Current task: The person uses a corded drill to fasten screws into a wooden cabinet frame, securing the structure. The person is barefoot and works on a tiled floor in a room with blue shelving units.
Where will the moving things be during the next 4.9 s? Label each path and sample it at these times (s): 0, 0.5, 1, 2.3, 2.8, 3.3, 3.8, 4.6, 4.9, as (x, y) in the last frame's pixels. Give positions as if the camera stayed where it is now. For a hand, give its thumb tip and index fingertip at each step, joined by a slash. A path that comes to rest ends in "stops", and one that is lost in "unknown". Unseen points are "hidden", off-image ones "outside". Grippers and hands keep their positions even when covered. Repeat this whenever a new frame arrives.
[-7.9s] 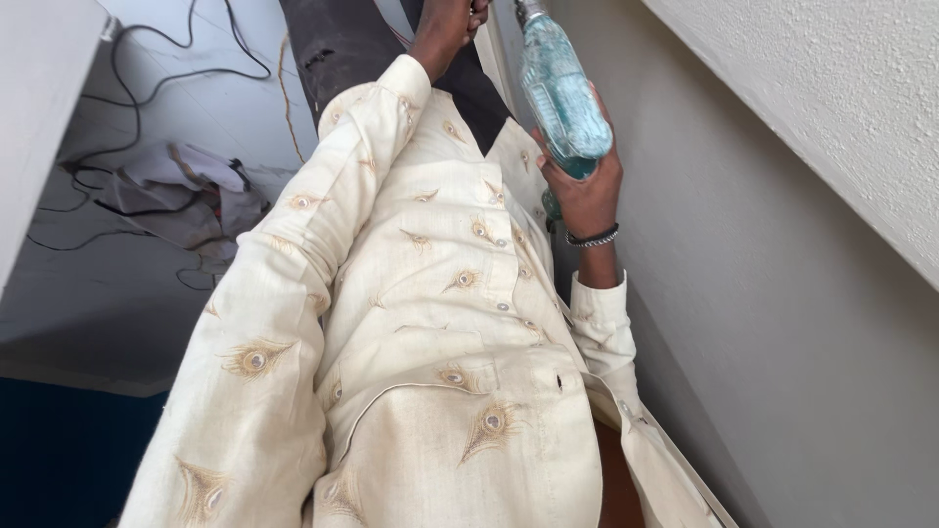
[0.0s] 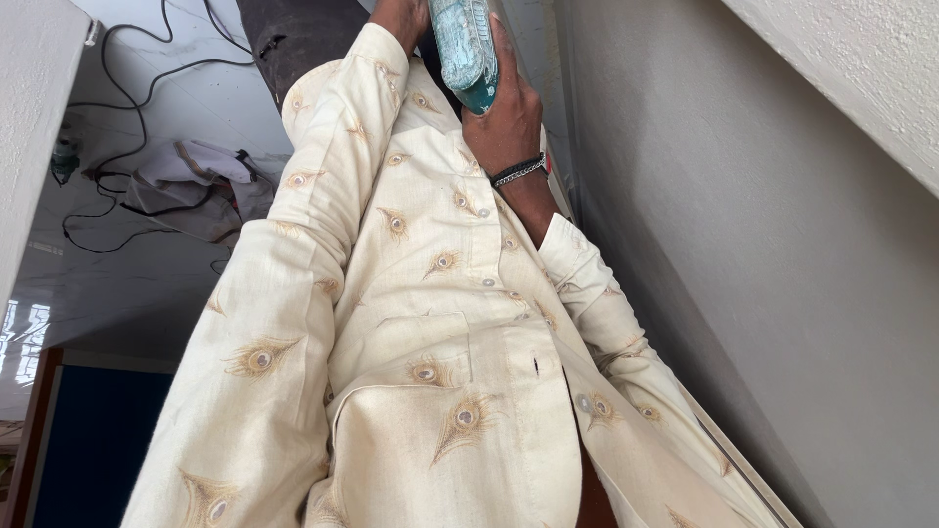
teal corded drill: (464, 47) (461, 38) (451, 37) (555, 73) (563, 159) (555, 179) (486, 217) (436, 280) (468, 293)
right hand: (472, 91)/(498, 20) (459, 81)/(496, 1) (459, 86)/outside (532, 128)/(579, 73) (543, 184)/(557, 171) (534, 201)/(545, 193) (468, 231)/(474, 230) (411, 283)/(422, 278) (443, 301)/(453, 295)

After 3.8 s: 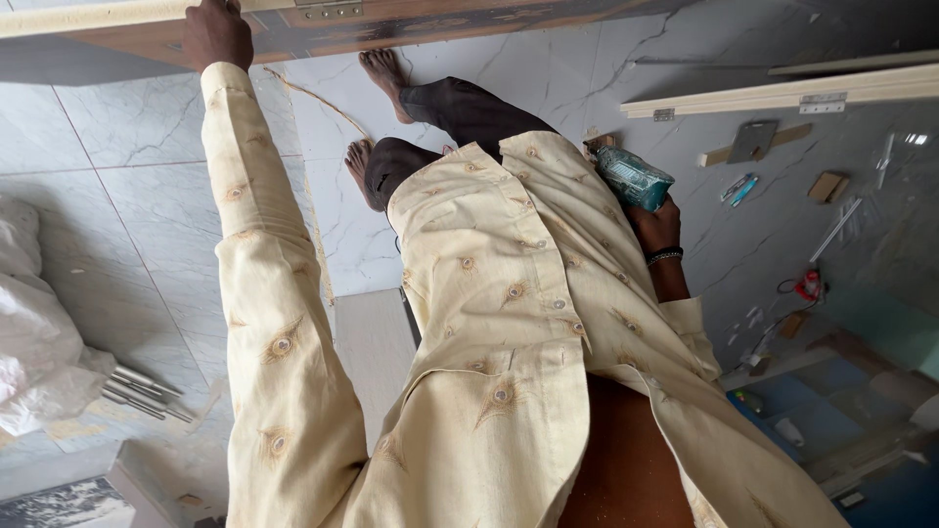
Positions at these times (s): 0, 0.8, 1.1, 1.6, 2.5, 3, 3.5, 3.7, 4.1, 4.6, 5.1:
teal corded drill: (632, 177) (612, 278) (641, 268) (766, 187) (870, 122) (859, 97) (838, 150) (828, 184) (807, 244) (796, 275) (752, 274)
patterned wooden door with hinges: (315, 23) (219, 10) (219, 10) (219, 10) (219, 10) (219, 10) (219, 10) (504, 27) (422, 17) (410, 60) (412, 77)
bunch of screws: hidden hidden (488, 137) (646, 79) (807, 14) outside hidden hidden hidden hidden hidden
single long screw: hidden hidden hidden hidden outside outside outside outside (932, 202) (884, 206) (843, 209)
left hand: outside (428, 95)/(430, 115) (496, 108)/(502, 126) (656, 67)/(657, 73) outside outside outside/(758, 30) (598, 7)/(585, 12) (522, 13)/outside (513, 50)/(507, 40) (511, 74)/(502, 67)
right hand: (628, 204)/(637, 195) (590, 300)/(601, 286) (619, 295)/(633, 279) (747, 228)/(748, 211) (840, 175)/(863, 142) (886, 144)/(845, 107) (832, 193)/(827, 161) (810, 230)/(813, 196) (790, 276)/(799, 223) (769, 302)/(776, 254) (748, 312)/(743, 271)

